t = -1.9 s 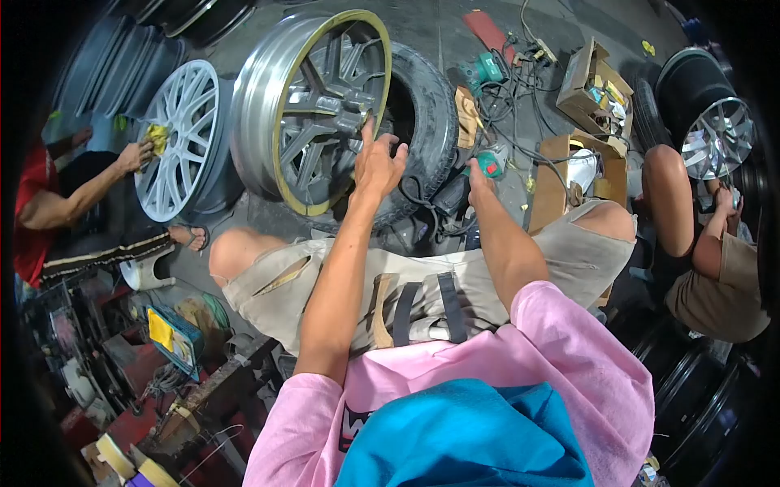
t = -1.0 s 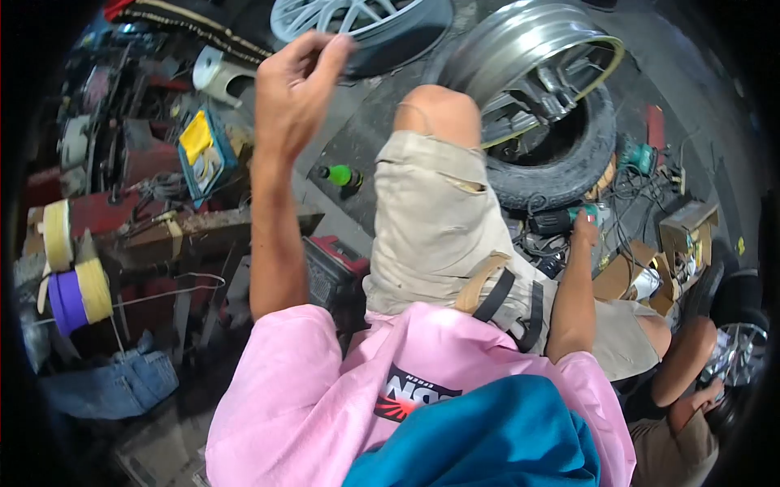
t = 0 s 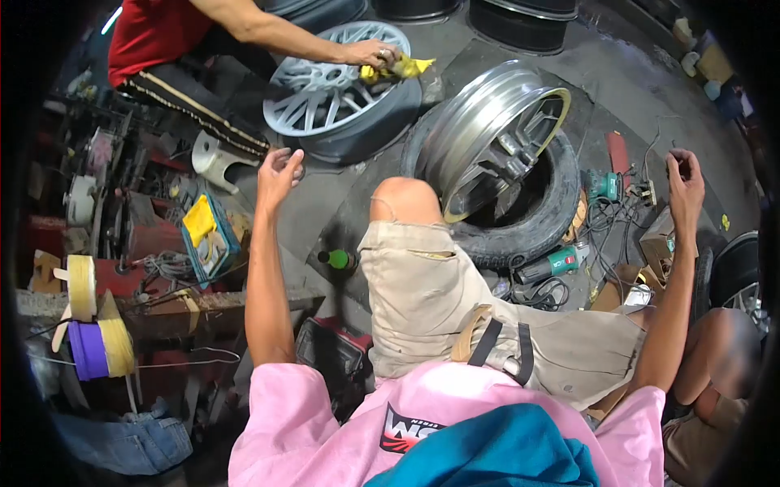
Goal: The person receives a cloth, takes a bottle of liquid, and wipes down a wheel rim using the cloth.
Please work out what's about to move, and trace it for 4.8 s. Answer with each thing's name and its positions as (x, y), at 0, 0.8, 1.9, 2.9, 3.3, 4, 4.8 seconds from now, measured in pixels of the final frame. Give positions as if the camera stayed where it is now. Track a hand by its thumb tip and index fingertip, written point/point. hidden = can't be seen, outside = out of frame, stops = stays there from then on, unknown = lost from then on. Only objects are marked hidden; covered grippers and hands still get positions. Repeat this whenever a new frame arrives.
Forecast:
yellow cloth: (400, 67) (400, 67) (329, 109) (578, 252) (598, 271) (569, 239) (609, 263)
left hand: (300, 151)/(288, 148) (308, 108)/(302, 127) (359, 107)/(366, 128) (538, 218)/(511, 234) (592, 254)/(590, 235) (552, 166)/(549, 171) (321, 232)/(289, 213)
right hand: (673, 155)/(673, 152) (656, 253)/(657, 251) (636, 232)/(639, 233) (611, 218)/(593, 229) (608, 222)/(593, 238) (618, 241)/(615, 241) (686, 246)/(673, 216)

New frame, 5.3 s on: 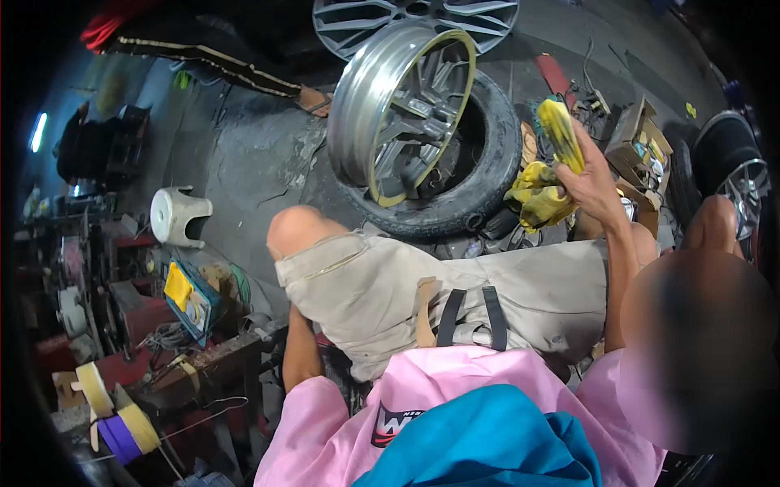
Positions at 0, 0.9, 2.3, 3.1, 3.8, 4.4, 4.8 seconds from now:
yellow cloth: (547, 177) (515, 187) (497, 198) (507, 168) (511, 133) (513, 118) (495, 119)
green plastic bottle with black cap: (330, 258) (415, 201) (418, 219) (439, 195) (444, 202) stops
left hand: (302, 262)/(292, 261) (444, 189)/(416, 176) (454, 195)/(432, 189) (452, 200)/(445, 181) (452, 209)/(451, 189) stops
right hand: (559, 165)/(557, 116) (504, 162)/(493, 155) (485, 175)/(472, 167) (472, 99)/(460, 81) (469, 79)/(455, 65) (475, 68)/(462, 61) (452, 84)/(437, 74)

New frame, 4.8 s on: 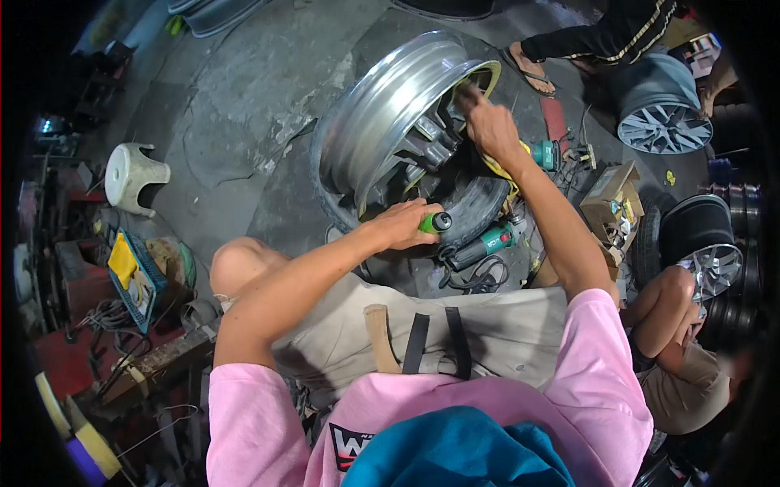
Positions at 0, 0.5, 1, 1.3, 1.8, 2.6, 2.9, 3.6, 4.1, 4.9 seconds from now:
yellow cloth: (502, 162) (511, 164) (506, 188) (489, 189) (513, 161) (527, 215) (534, 212) (544, 215) (536, 201) (557, 212)
green plastic bottle with black cap: (429, 224) (430, 227) (425, 220) (429, 224) (426, 226) (467, 212) (491, 206) (504, 167) (490, 144) (485, 141)
left hand: (438, 241)/(439, 218) (438, 244)/(439, 222) (431, 241)/(433, 208) (428, 242)/(434, 208) (424, 243)/(435, 218) (483, 240)/(481, 199) (508, 234)/(507, 199) (523, 197)/(511, 182) (514, 173)/(498, 159) (506, 169)/(492, 152)
right hand: (471, 114)/(459, 99) (483, 117)/(482, 109) (505, 145)/(497, 136) (464, 133)/(452, 117) (491, 109)/(481, 98) (530, 180)/(519, 186) (545, 182)/(528, 192) (547, 181)/(541, 188) (572, 190)/(572, 183) (622, 206)/(604, 196)

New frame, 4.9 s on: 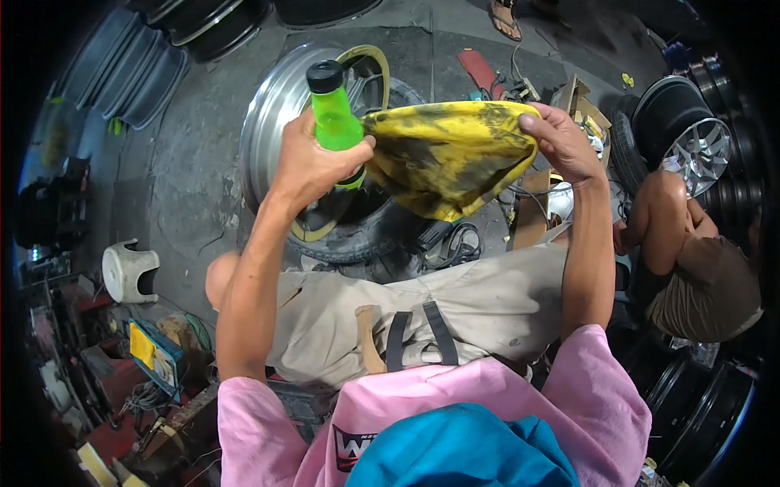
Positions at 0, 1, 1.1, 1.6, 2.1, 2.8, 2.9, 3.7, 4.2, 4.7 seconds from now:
yellow cloth: (448, 156) (472, 182) (463, 196) (439, 216) (438, 217) (427, 168) (429, 170) (424, 142) (424, 163) (422, 156)
green plastic bottle with black cap: (338, 128) (363, 206) (359, 209) (348, 231) (348, 238) (368, 204) (371, 208) (377, 219) stops
left hand: (370, 142)/(353, 133) (368, 221)/(357, 196) (365, 226)/(353, 202) (353, 249)/(339, 227) (357, 256)/(339, 237) (380, 217)/(359, 196) (385, 224)/(367, 202) (385, 241)/(370, 211) (386, 235)/(369, 210) (388, 235)/(374, 206)
right hand: (527, 115)/(507, 115) (456, 173)/(443, 135) (445, 172)/(428, 147) (416, 196)/(397, 194) (416, 199)/(398, 198) (386, 113)/(373, 101) (382, 103)/(369, 85) (378, 94)/(353, 83) (386, 131)/(372, 126) (374, 121)/(357, 109)

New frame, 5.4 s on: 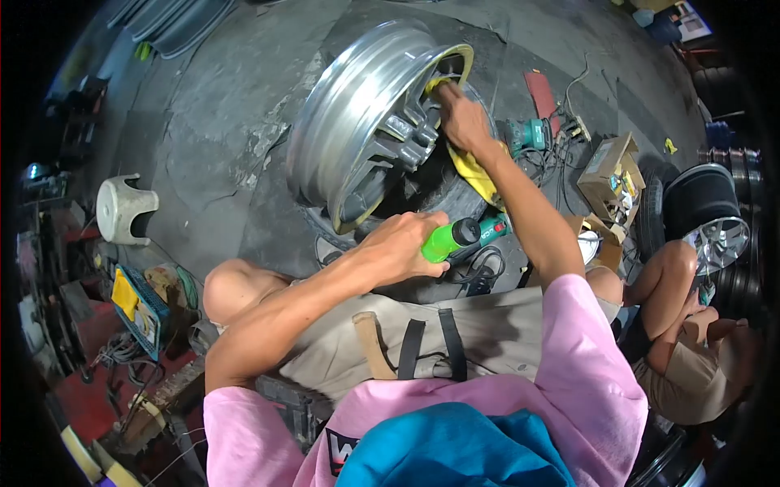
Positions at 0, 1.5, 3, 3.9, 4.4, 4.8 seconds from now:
yellow cloth: (473, 170) (476, 162) (447, 211) (440, 212) (471, 213) (490, 155)
green plastic bottle with black cap: (440, 243) (445, 250) (286, 204) (299, 132) (298, 130) (289, 124)
left hand: (445, 265)/(437, 229) (449, 274)/(443, 235) (309, 211)/(294, 194) (326, 132)/(312, 120) (323, 132)/(308, 118) (316, 128)/(300, 109)
right hand: (448, 108)/(438, 91) (455, 101)/(446, 82) (433, 166)/(424, 156) (435, 146)/(421, 142) (446, 114)/(447, 99) (441, 89)/(424, 77)

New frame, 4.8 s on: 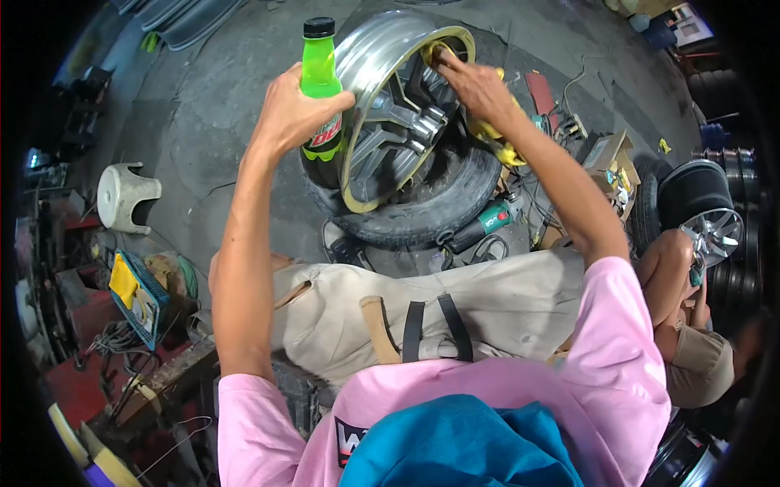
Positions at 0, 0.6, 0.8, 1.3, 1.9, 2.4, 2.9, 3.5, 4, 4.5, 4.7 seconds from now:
yellow cloth: (497, 140) (491, 123) (484, 130) (462, 154) (470, 159) (465, 161) (477, 161) (500, 191) (491, 207) (484, 230) (480, 233)
green plastic bottle with black cap: (321, 94) (326, 98) (324, 97) (326, 102) (330, 108) (329, 105) (328, 108) (350, 143) (410, 222) (407, 220) (405, 227)
left hand: (348, 97)/(330, 83) (349, 101)/(327, 82) (351, 103)/(329, 83) (351, 107)/(330, 86) (354, 113)/(335, 88) (351, 116)/(333, 95) (352, 118)/(333, 89) (384, 163)/(375, 147) (424, 233)/(409, 215) (414, 234)/(397, 215) (419, 242)/(396, 221)
right hand: (453, 78)/(438, 67) (463, 72)/(441, 57) (450, 82)/(436, 75) (444, 120)/(429, 106) (464, 123)/(448, 112) (449, 124)/(435, 109) (453, 119)/(434, 104) (507, 167)/(490, 153) (492, 176)/(475, 165) (479, 197)/(465, 186) (474, 202)/(463, 192)

